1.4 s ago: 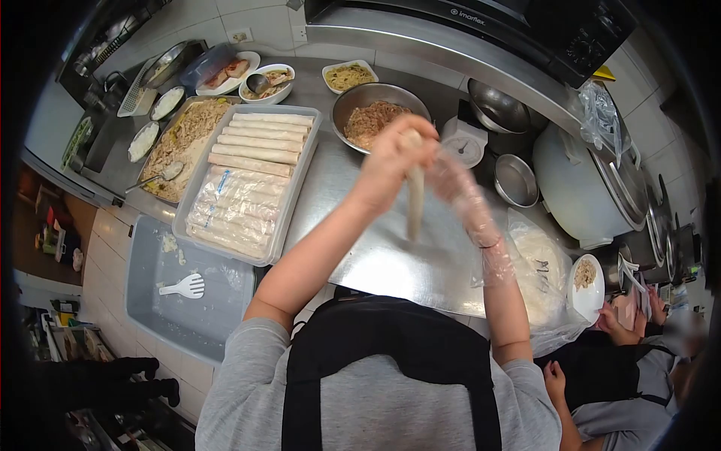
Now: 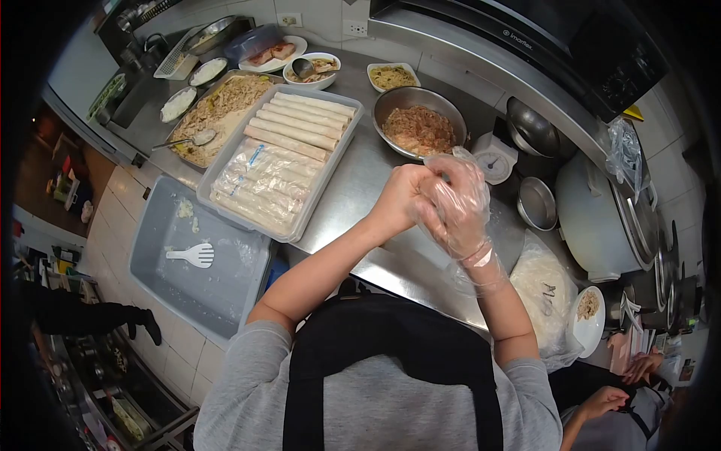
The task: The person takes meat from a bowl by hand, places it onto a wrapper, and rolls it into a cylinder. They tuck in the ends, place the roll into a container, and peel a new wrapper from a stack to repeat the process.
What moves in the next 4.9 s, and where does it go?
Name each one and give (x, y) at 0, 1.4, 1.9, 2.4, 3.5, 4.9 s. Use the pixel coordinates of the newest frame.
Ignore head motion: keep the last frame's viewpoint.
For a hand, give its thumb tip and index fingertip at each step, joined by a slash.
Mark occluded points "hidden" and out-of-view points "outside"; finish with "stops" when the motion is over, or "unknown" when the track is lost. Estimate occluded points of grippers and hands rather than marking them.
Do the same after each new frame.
rolled spring roll: (433, 189) (399, 190) (402, 193) (339, 169) (289, 143) (279, 152)
left hand: (444, 196)/(444, 192) (425, 200)/(416, 200) (431, 202)/(432, 203) (279, 109)/(308, 99) (267, 139)/(273, 133) (239, 192)/(240, 184)
right hand: (418, 204)/(422, 177) (399, 214)/(394, 183) (407, 219)/(405, 189) (359, 189)/(349, 153) (309, 144)/(310, 130) (272, 190)/(274, 175)

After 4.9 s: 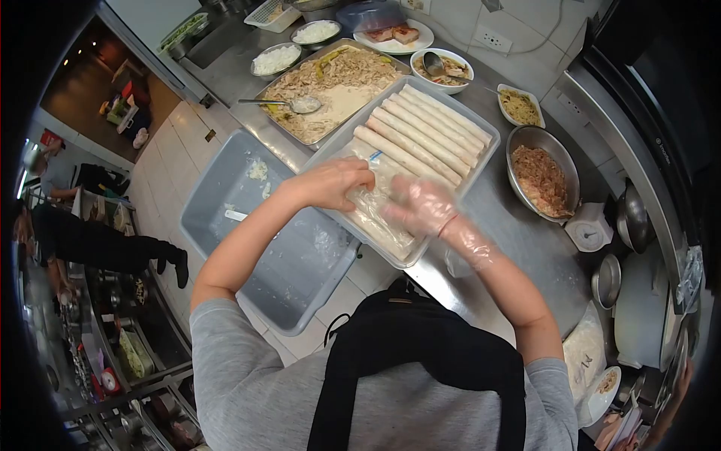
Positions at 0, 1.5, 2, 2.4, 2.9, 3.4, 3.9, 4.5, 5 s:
clear plastic sheet with blue print: (377, 201) (394, 205) (381, 197) stops
clear plastic wrapper bag: (584, 359) (578, 372) (573, 381) (572, 379) (577, 385) (580, 381) (583, 390) (574, 397) (574, 397)
stack of round wrappers: (584, 359) (584, 359) (584, 359) (584, 359) (584, 359) (577, 367) (571, 366) (569, 374) (575, 374)
left hand: (356, 195)/(360, 186) (455, 231)/(461, 225) (557, 423)/(559, 424) (551, 392)/(565, 388) (571, 387)/(569, 381) (579, 383)/(583, 377) (562, 422)/(564, 419) (579, 344)/(578, 345) (560, 349)/(563, 342)
right hand: (397, 205)/(402, 188) (598, 362)/(606, 360) (527, 390)/(539, 383) (537, 408)/(560, 409) (560, 410)/(561, 409) (563, 384)/(569, 380) (565, 372)/(577, 369) (482, 413)/(494, 415) (553, 364)/(560, 362)

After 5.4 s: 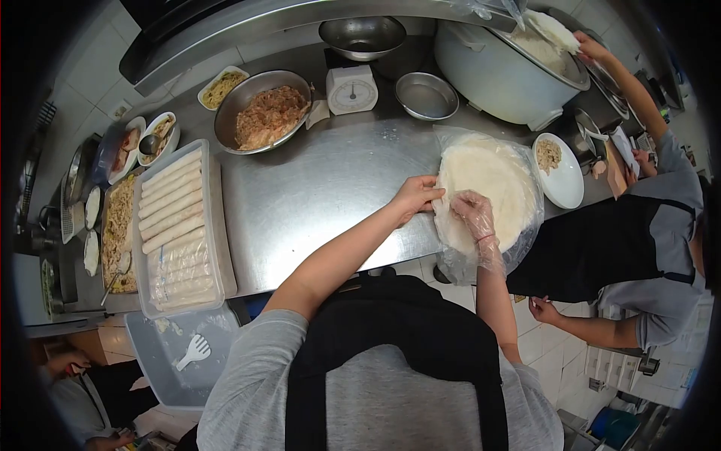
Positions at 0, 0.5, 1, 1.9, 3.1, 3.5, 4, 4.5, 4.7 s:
stack of round wrappers: (487, 193) (491, 192) (490, 194) (507, 177) (457, 198) stops
single thin round wrapper: (486, 193) (490, 193) (489, 194) (465, 174) (334, 205) (338, 203) (300, 152) (332, 197) (334, 198)
left hand: (445, 190)/(445, 183) (450, 189)/(451, 190) (452, 194)/(452, 197) (425, 139)/(426, 139) (285, 248)/(285, 237) (284, 212)/(282, 200) (211, 206)/(204, 194) (296, 239)/(293, 225) (272, 198)/(261, 184)
right hand: (451, 201)/(450, 200) (461, 194)/(458, 187) (463, 195)/(460, 192) (541, 154)/(537, 148) (386, 205)/(384, 184) (371, 172)/(367, 150) (328, 110)/(326, 106) (390, 177)/(392, 169) (357, 135)/(361, 127)

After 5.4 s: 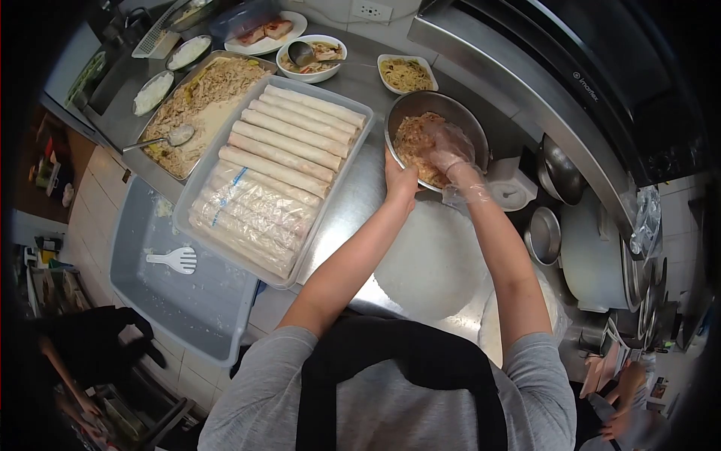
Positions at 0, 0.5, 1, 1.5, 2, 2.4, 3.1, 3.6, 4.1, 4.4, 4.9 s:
portion of ground meat: hidden (458, 151) (473, 148) (498, 144) (548, 162) (548, 167) (547, 161) (581, 196) (430, 267) (426, 256) (424, 259)
left hand: (417, 169)/(396, 139) (415, 172)/(392, 139) (416, 172)/(395, 139) (415, 168)/(382, 143) (415, 212)/(380, 180) (410, 223)/(382, 190) (408, 235)/(392, 205) (408, 254)/(410, 236) (391, 295)/(400, 282) stops
right hand: (420, 151)/(429, 132) (436, 151)/(448, 138) (457, 144)/(459, 139) (508, 127)/(503, 120) (542, 154)/(544, 141) (567, 153)/(570, 141) (557, 129)/(550, 125) (607, 189)/(591, 170) (427, 262)/(437, 245) (417, 275)/(424, 255) (420, 276)/(424, 252)

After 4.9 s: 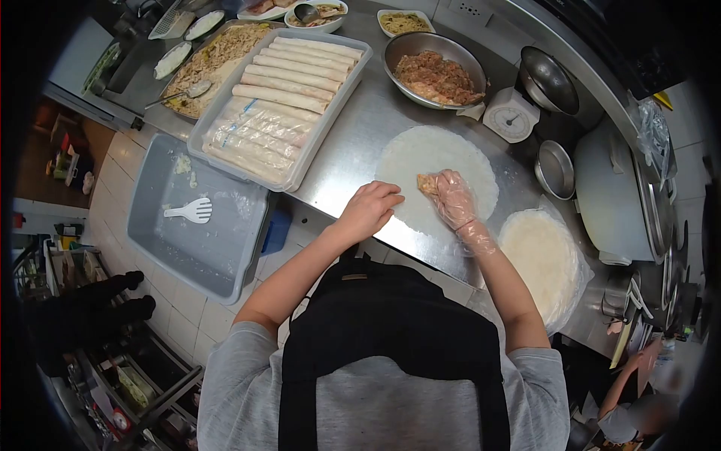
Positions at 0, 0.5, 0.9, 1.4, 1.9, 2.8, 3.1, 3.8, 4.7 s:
portion of ground meat: (430, 185) (435, 187) (427, 183) (416, 180) (418, 179) (403, 173) (404, 173) (411, 177) (403, 175)
left hand: (391, 213)/(400, 199) (390, 213)/(400, 200) (390, 215)/(401, 199) (387, 213)/(392, 191) (387, 207)/(391, 193) (385, 194)/(386, 136) (386, 195)/(385, 137) (395, 200)/(394, 135) (388, 197)/(387, 132)
right hand: (425, 199)/(428, 173) (437, 200)/(443, 173) (421, 195)/(426, 161) (419, 211)/(414, 176) (412, 192)/(418, 173) (405, 193)/(403, 164) (402, 182)/(405, 163) (418, 194)/(423, 174) (408, 191)/(413, 162)

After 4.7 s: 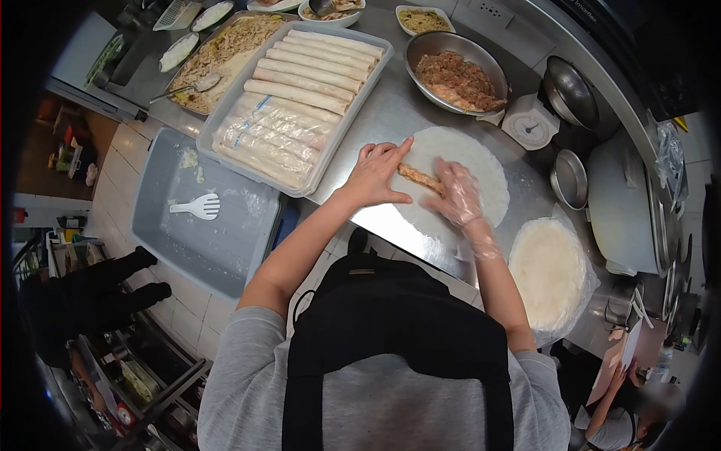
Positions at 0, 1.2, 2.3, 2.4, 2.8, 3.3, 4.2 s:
portion of ground meat: (421, 179) (430, 183) (431, 183) (432, 183) (438, 188) stops
right hand: (427, 197)/(434, 168) (446, 204)/(455, 183) (453, 201)/(457, 183) (458, 201)/(462, 183) (466, 212)/(474, 191) (468, 207)/(470, 188) (475, 211)/(478, 193)

